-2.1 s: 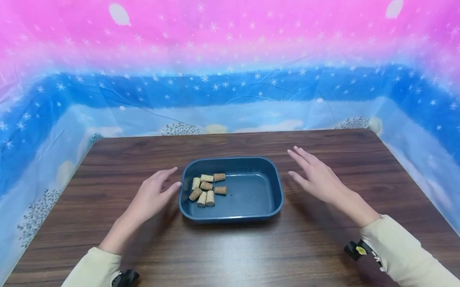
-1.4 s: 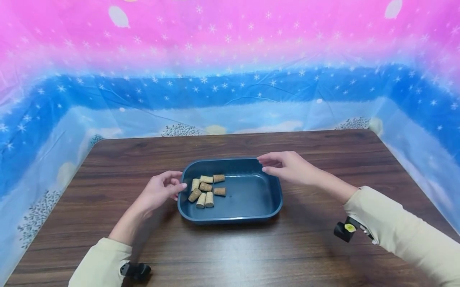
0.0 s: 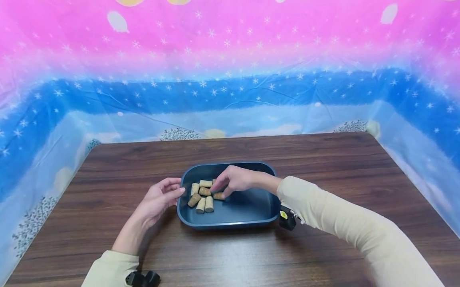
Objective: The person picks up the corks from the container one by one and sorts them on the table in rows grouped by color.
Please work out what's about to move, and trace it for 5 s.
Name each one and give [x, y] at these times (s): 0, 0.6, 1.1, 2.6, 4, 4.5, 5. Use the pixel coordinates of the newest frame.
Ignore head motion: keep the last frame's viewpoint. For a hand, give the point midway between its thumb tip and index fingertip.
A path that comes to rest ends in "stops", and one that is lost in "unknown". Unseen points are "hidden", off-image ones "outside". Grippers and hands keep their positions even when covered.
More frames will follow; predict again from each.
brown cork: [219, 196] [222, 199] [222, 198] [253, 153] [279, 162] stops
right hand: [214, 192] [216, 196] [216, 196] [248, 151] [273, 158] stops

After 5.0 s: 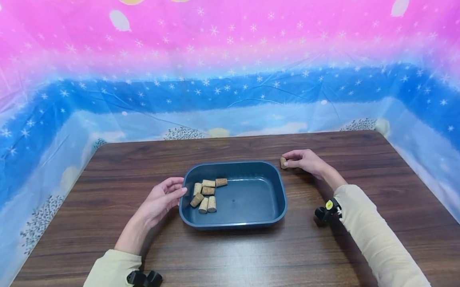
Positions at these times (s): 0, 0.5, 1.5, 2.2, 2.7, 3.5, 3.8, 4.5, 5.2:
right hand: [277, 160] [276, 160] [279, 158] [277, 146] [259, 148] [229, 168] [222, 175] [216, 182] [214, 184]

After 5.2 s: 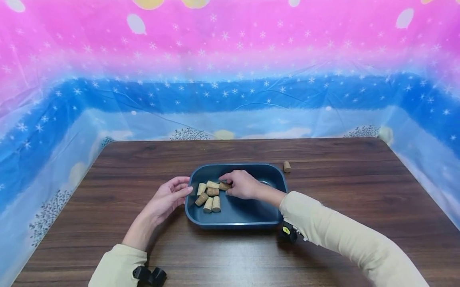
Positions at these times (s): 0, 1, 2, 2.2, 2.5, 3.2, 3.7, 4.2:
brown cork: [224, 187] [227, 191] [230, 192] [232, 188] [237, 181] [253, 167] [269, 158] [287, 155]
right hand: [219, 185] [221, 185] [225, 189] [227, 185] [233, 177] [249, 167] [264, 157] [281, 154]

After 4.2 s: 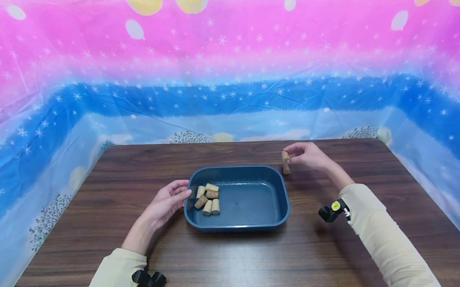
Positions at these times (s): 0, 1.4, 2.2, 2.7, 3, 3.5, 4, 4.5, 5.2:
brown cork: [285, 157] [298, 168] stops
right hand: [280, 155] [291, 166] [290, 165] [290, 165] [290, 165] [291, 165] [294, 157] [280, 148] [243, 160]

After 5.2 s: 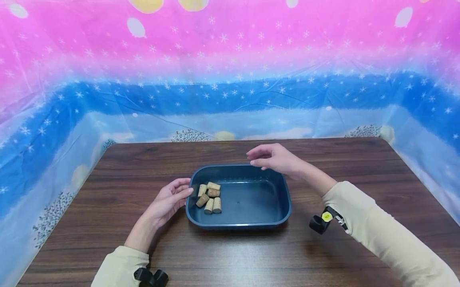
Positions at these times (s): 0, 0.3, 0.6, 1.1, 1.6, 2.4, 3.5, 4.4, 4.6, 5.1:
brown cork: [213, 193] [213, 193] [213, 193] [213, 193] [213, 194] [211, 196] [226, 195] [233, 188] [239, 181] [259, 167]
right hand: [244, 159] [233, 166] [223, 174] [211, 185] [211, 191] [209, 192] [221, 188] [229, 185] [235, 179] [255, 164]

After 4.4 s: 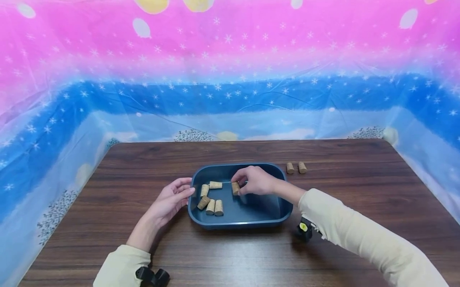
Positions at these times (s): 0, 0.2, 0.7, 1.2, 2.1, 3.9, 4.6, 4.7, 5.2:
brown cork: [236, 188] [242, 181] [262, 167] [279, 161] [310, 160] [314, 167] [310, 166] stops
right hand: [231, 185] [237, 179] [257, 165] [273, 159] [303, 158] [306, 164] [308, 162] [308, 162] [305, 159]

